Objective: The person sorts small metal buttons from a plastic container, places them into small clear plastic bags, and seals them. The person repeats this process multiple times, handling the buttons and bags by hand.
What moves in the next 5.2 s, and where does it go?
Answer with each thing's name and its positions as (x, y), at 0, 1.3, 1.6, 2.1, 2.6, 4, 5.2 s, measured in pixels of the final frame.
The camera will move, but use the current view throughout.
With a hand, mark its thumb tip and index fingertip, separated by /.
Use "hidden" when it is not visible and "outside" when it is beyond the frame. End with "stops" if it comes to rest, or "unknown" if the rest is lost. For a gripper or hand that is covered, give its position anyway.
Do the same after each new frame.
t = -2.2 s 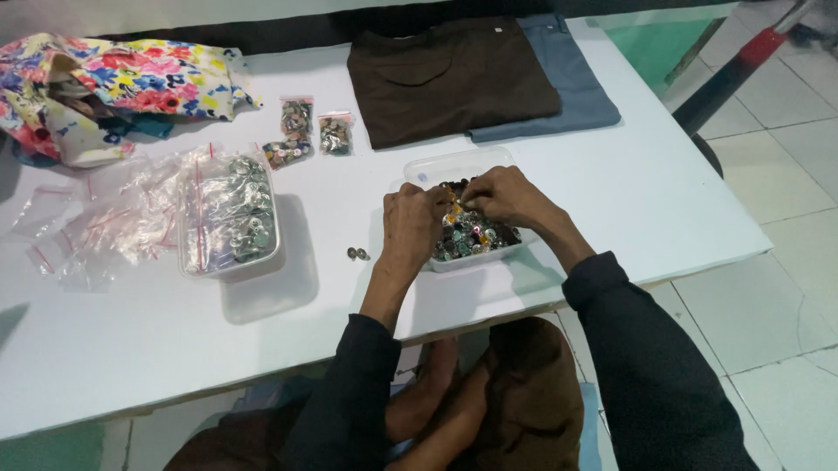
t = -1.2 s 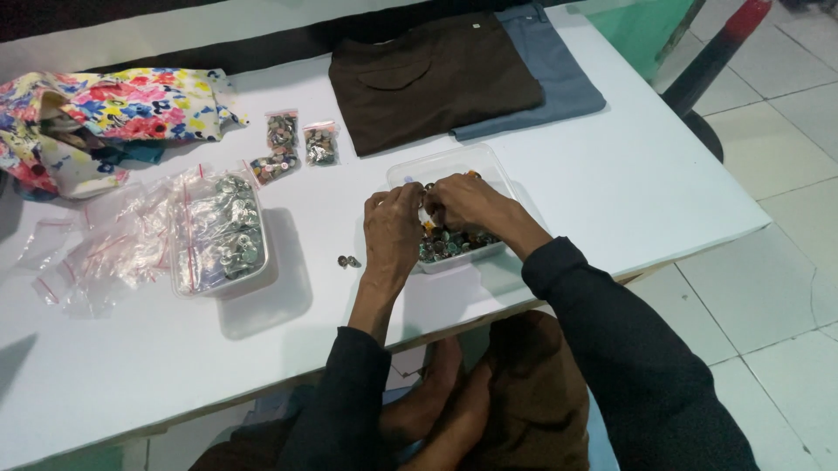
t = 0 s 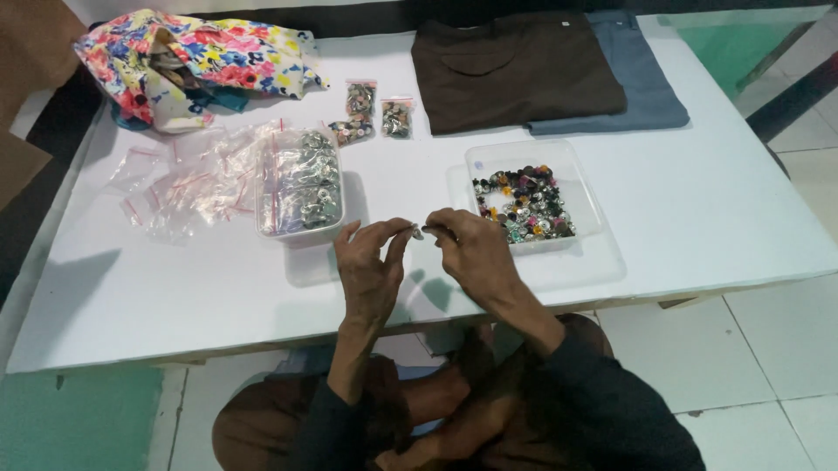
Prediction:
round metal button: (415, 232) hidden (404, 245) stops
left hand: (409, 232)/(410, 226) (468, 193)/(480, 177) (479, 197)/(491, 181) (480, 189)/(492, 176) (490, 185)/(494, 175) (482, 188)/(487, 186) (484, 189)/(489, 186)
right hand: (434, 229)/(425, 223) (502, 197)/(483, 190) (492, 192)/(490, 186) (500, 191)/(495, 190) (521, 189)/(509, 187) (501, 191)/(501, 193) (509, 200)/(507, 194)

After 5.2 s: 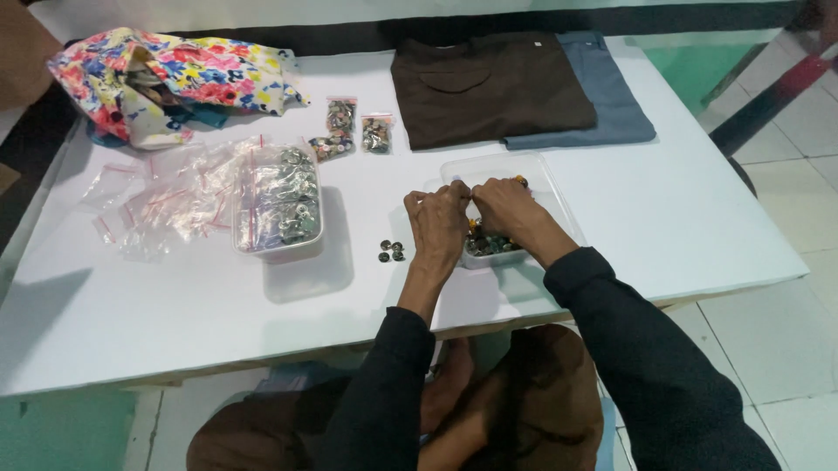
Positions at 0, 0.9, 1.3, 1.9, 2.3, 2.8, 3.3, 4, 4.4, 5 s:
left hand: (461, 202)/(466, 199) (375, 269)/(375, 267) (374, 265)/(377, 258) (382, 267)/(373, 253) (386, 269)/(376, 253) (388, 270)/(377, 253) (388, 269)/(376, 252) (385, 272)/(376, 254) (378, 276)/(370, 258) (189, 295)/(180, 278)
right hand: (486, 212)/(485, 206) (401, 271)/(393, 266) (398, 265)/(393, 256) (399, 266)/(398, 248) (399, 266)/(400, 248) (403, 262)/(404, 245) (403, 263)/(403, 245) (401, 264)/(401, 247) (393, 261)/(395, 248) (254, 318)/(232, 303)

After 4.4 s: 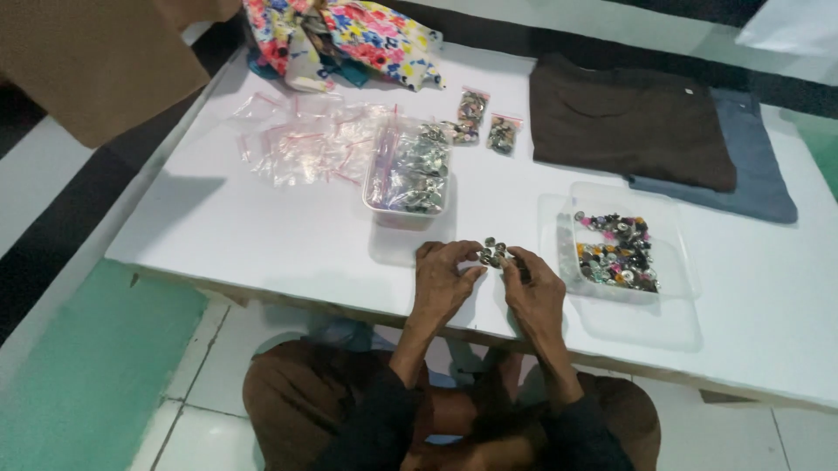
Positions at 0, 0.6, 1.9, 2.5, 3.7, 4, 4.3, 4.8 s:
small clear zip bag: hidden hidden (291, 174) (281, 175) (499, 262) (498, 245) (503, 227) (523, 216)
left hand: (482, 268)/(480, 250) (314, 230)/(311, 212) (285, 187)/(284, 186) (269, 180)/(266, 155) (489, 271)/(483, 267) (491, 260)/(481, 265) (524, 259)/(513, 253) (535, 247)/(544, 247)
right hand: (505, 259)/(509, 247) (360, 270)/(347, 249) (324, 185)/(314, 170) (298, 177)/(288, 166) (528, 257)/(521, 250) (524, 269)/(558, 250) (525, 264)/(535, 237) (545, 242)/(559, 228)

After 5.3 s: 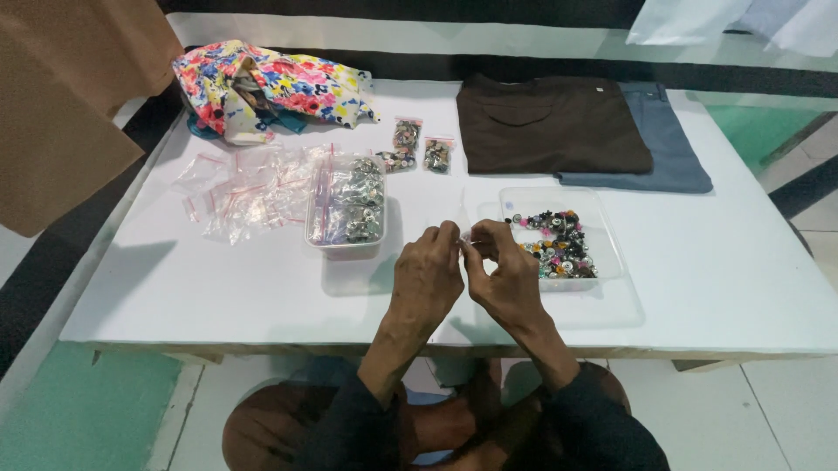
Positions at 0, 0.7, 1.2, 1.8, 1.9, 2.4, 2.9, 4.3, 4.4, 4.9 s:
small clear zip bag: (462, 225) (435, 224) (457, 248) (462, 273) (459, 271) (444, 277) (400, 275) (425, 265) (423, 267) (408, 265)
left hand: (452, 248)/(458, 242) (440, 245)/(446, 240) (441, 256)/(450, 246) (452, 285)/(451, 268) (453, 282)/(456, 255) (436, 294)/(437, 284) (390, 277)/(398, 271) (422, 257)/(424, 251) (420, 259)/(420, 255) (401, 258)/(403, 254)
right hand: (466, 244)/(471, 229) (474, 250)/(445, 245) (475, 254)/(455, 252) (478, 291)/(478, 295) (479, 288)/(477, 295) (462, 287)/(451, 285) (465, 261)/(451, 235) (442, 253)/(428, 241) (441, 250)/(429, 239) (449, 275)/(435, 268)

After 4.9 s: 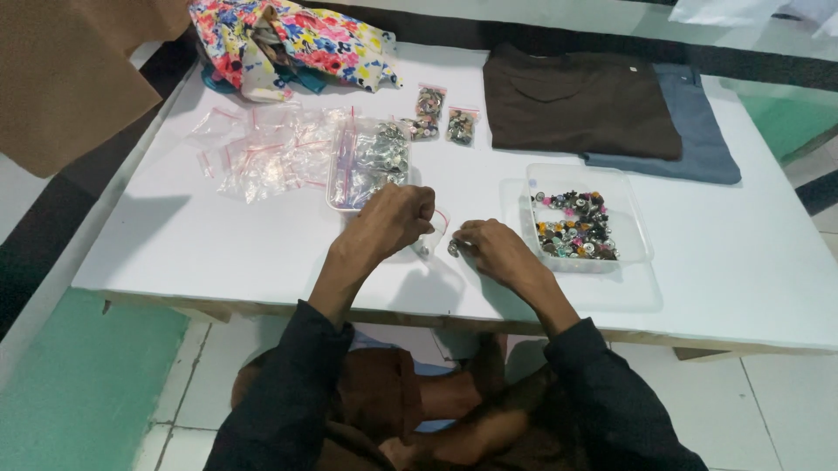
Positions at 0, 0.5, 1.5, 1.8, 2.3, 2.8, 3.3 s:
small clear zip bag: (429, 235) (436, 236) (427, 235) (436, 234) (430, 237) (436, 233) (449, 244)
left hand: (422, 228)/(425, 223) (432, 230)/(431, 225) (421, 227)/(420, 222) (428, 222)/(428, 222) (425, 223)/(422, 224) (434, 219)/(425, 220) (445, 237)/(446, 219)
right hand: (468, 248)/(453, 241) (479, 225)/(471, 214) (461, 224)/(458, 211) (453, 215)/(442, 193) (475, 238)/(470, 233) (447, 224)/(446, 204) (464, 235)/(457, 206)

